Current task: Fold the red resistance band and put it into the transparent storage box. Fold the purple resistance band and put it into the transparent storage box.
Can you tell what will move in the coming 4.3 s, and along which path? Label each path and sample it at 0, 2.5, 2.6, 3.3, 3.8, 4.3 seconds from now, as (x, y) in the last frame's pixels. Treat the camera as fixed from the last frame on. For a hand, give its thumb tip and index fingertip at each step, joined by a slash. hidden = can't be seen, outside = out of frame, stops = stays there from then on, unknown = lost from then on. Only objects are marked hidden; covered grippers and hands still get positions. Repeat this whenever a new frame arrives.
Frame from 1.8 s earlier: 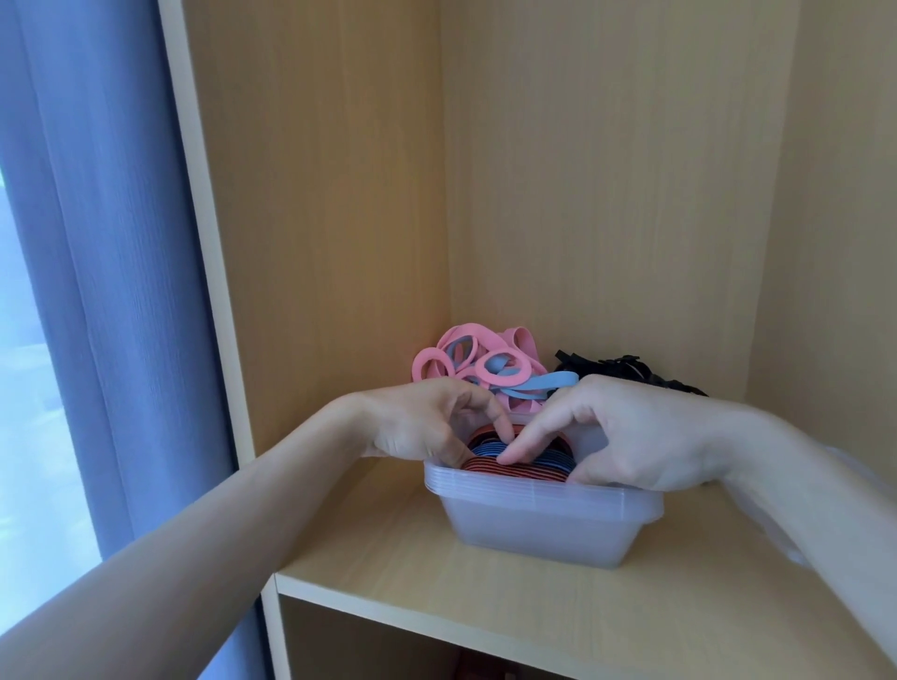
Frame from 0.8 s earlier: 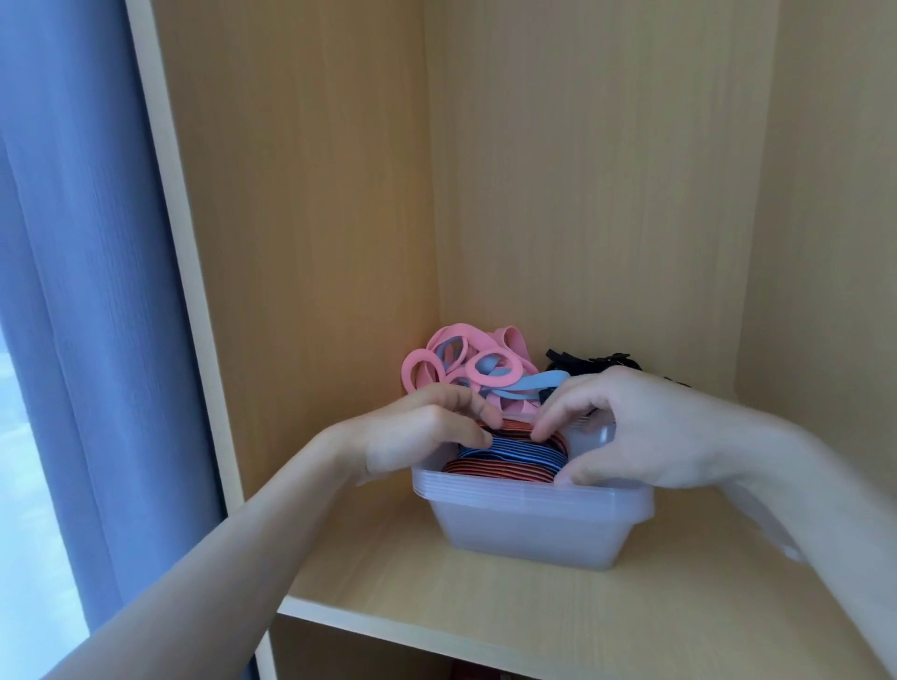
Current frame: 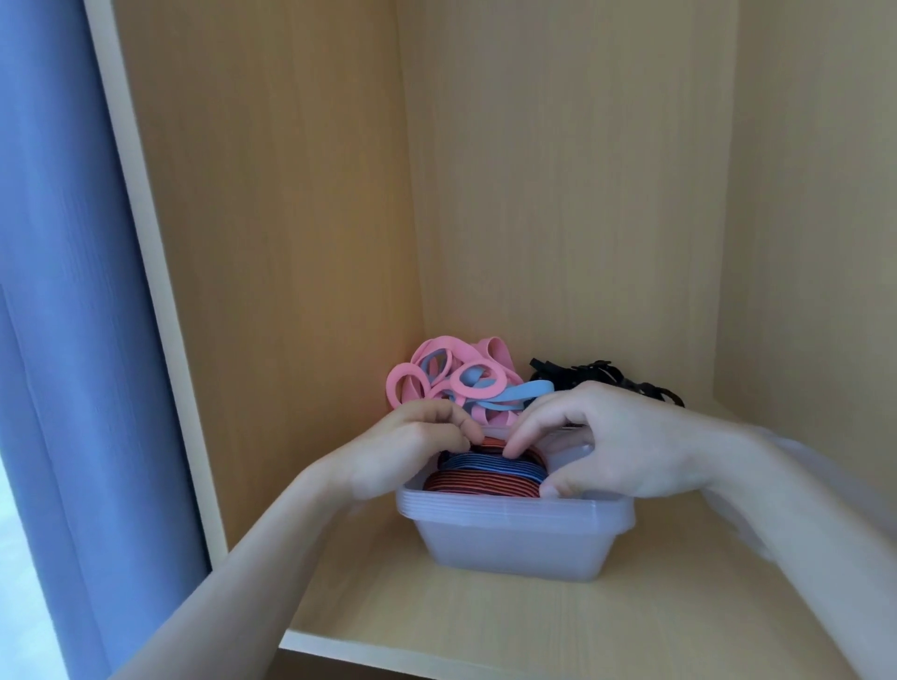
purple striped resistance band: hidden (513, 436) (507, 424) (553, 357) (545, 339) (561, 310)
left hand: (469, 451)/(482, 444) (441, 372)/(451, 366) (435, 376)/(447, 368) (458, 377)/(466, 365) (482, 272)/(484, 272) (505, 258)/(499, 235)
right hand: (528, 488)/(500, 449) (551, 449)/(564, 441) (550, 441)/(567, 427) (556, 335)/(540, 351) (556, 306)/(542, 308) (575, 286)/(568, 271)

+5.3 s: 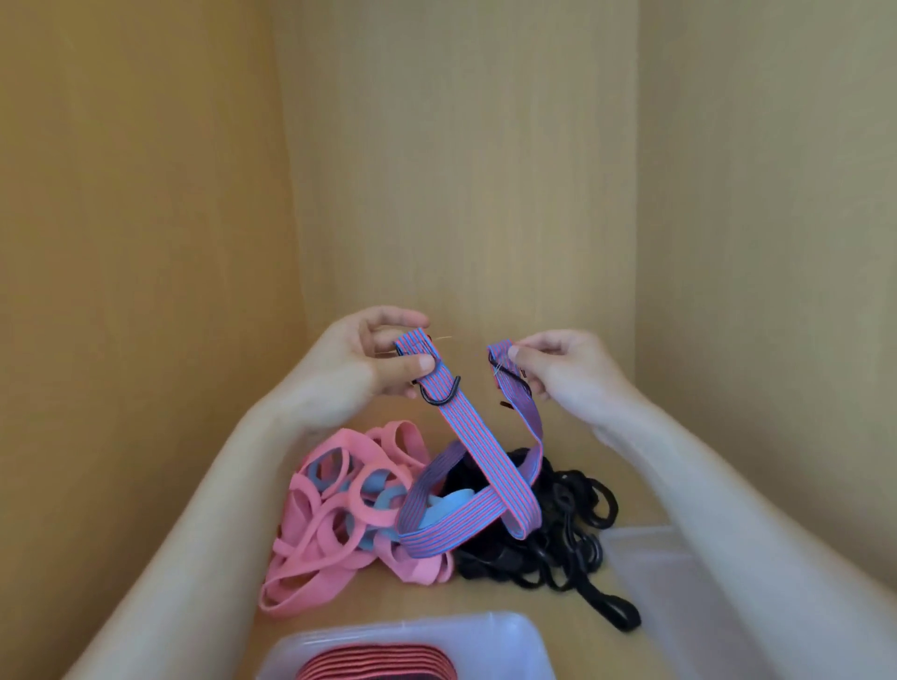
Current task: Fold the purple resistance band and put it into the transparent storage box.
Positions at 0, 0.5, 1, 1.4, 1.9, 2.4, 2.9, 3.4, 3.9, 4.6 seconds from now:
purple striped resistance band: (484, 451) (487, 440) (486, 437) (479, 412) (479, 408) (472, 407) (467, 405) (460, 401) (456, 399) (444, 406)
left hand: (427, 368)/(430, 331) (460, 366)/(455, 356) (462, 360)/(464, 354) (459, 334)/(458, 326) (442, 361)/(446, 329) (425, 318)/(404, 296) (446, 332)/(452, 323) (451, 333)/(438, 313) (452, 336)/(447, 330) (438, 336)/(466, 345)
right hand: (511, 353)/(507, 360) (500, 328)/(500, 337) (478, 323)/(482, 333) (457, 369)/(460, 336) (475, 350)/(460, 333) (489, 320)/(485, 317) (472, 328)/(467, 324) (477, 328)/(447, 329) (471, 323)/(468, 310) (477, 332)/(485, 299)

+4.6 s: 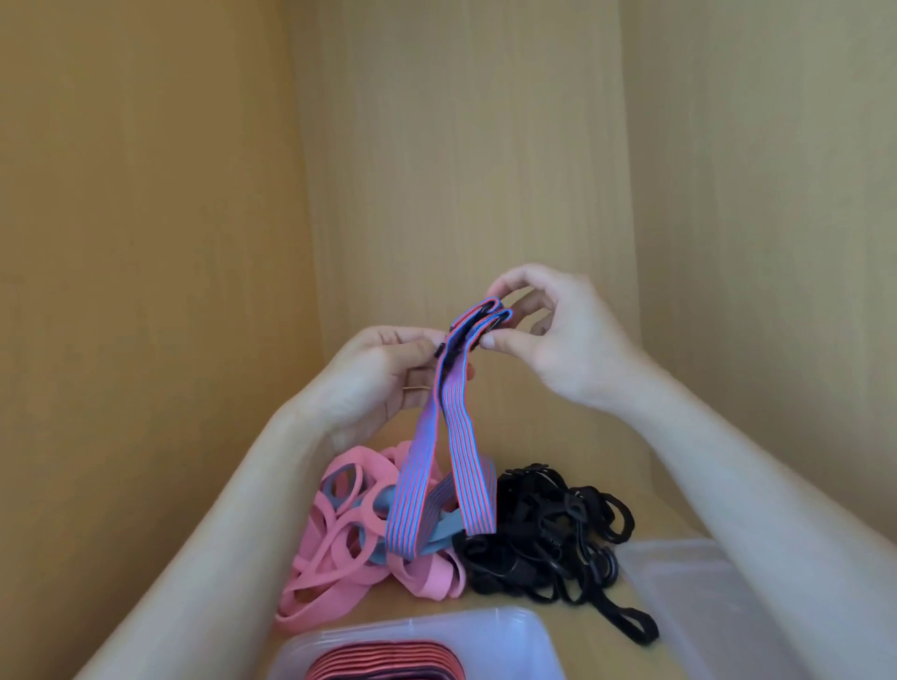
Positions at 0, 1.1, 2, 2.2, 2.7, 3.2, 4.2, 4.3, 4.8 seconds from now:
purple striped resistance band: (451, 414) (453, 296) (444, 331) (446, 318) (446, 324) (436, 363) (423, 368) (424, 365) (438, 368)
left hand: (444, 348)/(470, 357) (426, 308)/(441, 340) (470, 322)/(473, 300) (444, 316)/(461, 322) (452, 332)/(462, 333) (455, 336)/(470, 342) (434, 303)/(455, 329) (435, 305)/(458, 324) (424, 331)/(454, 281)
right hand: (481, 342)/(485, 310) (531, 244)/(578, 241) (486, 292)/(522, 275) (467, 315)/(502, 295) (487, 314)/(477, 290) (496, 294)/(479, 273) (429, 362)/(447, 324) (427, 365)/(447, 324) (448, 354)/(430, 321)

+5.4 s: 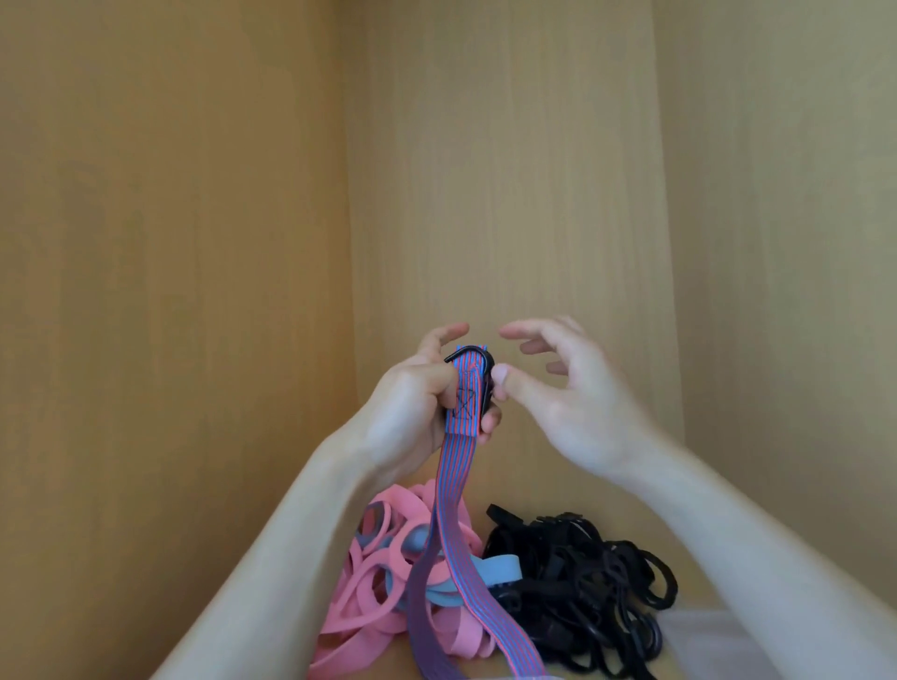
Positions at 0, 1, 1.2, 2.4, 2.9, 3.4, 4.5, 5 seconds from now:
purple striped resistance band: (461, 428) (466, 439) (476, 445) (485, 376) (479, 371) (491, 412) (490, 452) (481, 454)
left hand: (459, 409)/(479, 333) (464, 430)/(500, 363) (469, 444)/(510, 371) (512, 385)/(493, 394) (510, 398)/(531, 397) (512, 392)/(539, 372) (520, 436)/(526, 412) (522, 435)/(518, 439)
right hand: (491, 374)/(492, 347) (485, 388)/(480, 382) (498, 402)/(495, 391) (517, 336)/(531, 321) (520, 333)/(533, 312) (515, 375)/(515, 366) (512, 369)/(511, 336) (515, 385)/(508, 352)

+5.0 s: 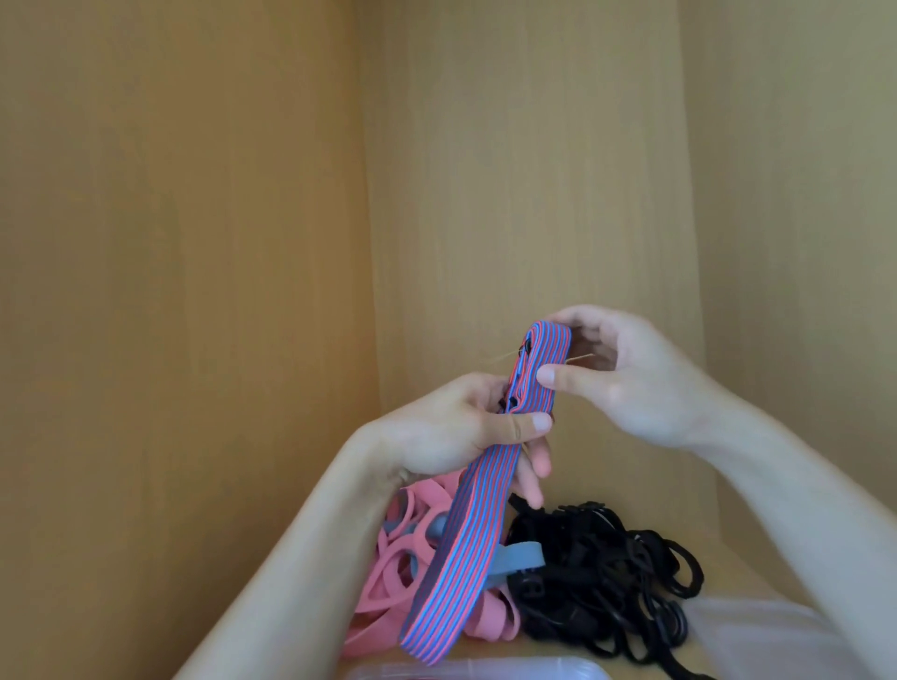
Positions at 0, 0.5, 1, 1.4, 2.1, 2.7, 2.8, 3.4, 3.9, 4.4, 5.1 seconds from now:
purple striped resistance band: (505, 442) (515, 399) (517, 404) (522, 409) (486, 405) (503, 419) (506, 413) (514, 409) (533, 386) (536, 367) (529, 366)
left hand: (545, 423)/(541, 426) (532, 394)/(530, 404) (530, 389)/(538, 398) (568, 373)/(550, 349) (519, 393)/(533, 350) (528, 420)/(550, 392) (525, 424)/(550, 393) (538, 422)/(537, 410) (545, 412)/(550, 398) (510, 391)/(538, 404) (518, 399)/(530, 384)
right hand: (537, 373)/(530, 341) (538, 353)/(547, 301) (527, 364)/(524, 316) (534, 367)/(516, 332) (536, 370)/(507, 338) (525, 356)/(515, 344) (526, 358)/(515, 353) (537, 358)/(526, 346) (544, 350)/(543, 332) (531, 342)/(542, 310) (521, 364)/(520, 311)

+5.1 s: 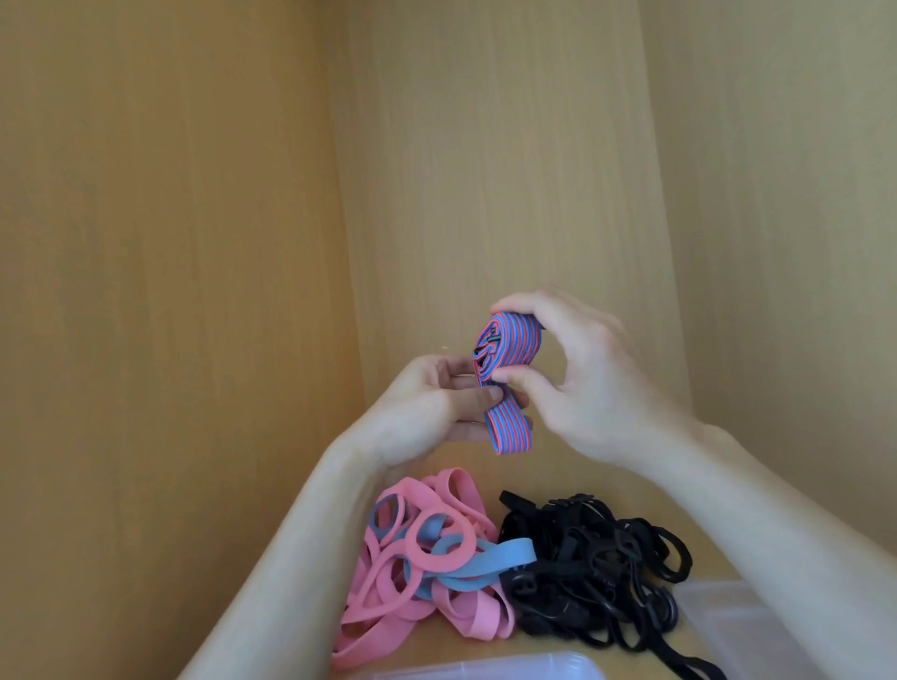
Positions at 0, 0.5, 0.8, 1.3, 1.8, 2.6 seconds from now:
purple striped resistance band: (507, 365) (504, 376) (491, 382) (494, 370) (508, 358) (499, 350)
left hand: (498, 398)/(511, 382) (493, 368)/(512, 365) (499, 385)/(507, 358) (510, 418)/(505, 329) (480, 387)/(490, 351) (459, 360)/(448, 339)
right hand: (498, 364)/(494, 311) (504, 385)/(474, 344) (512, 399)/(470, 354) (518, 356)/(502, 314) (547, 337)/(547, 323) (540, 355)/(534, 337)

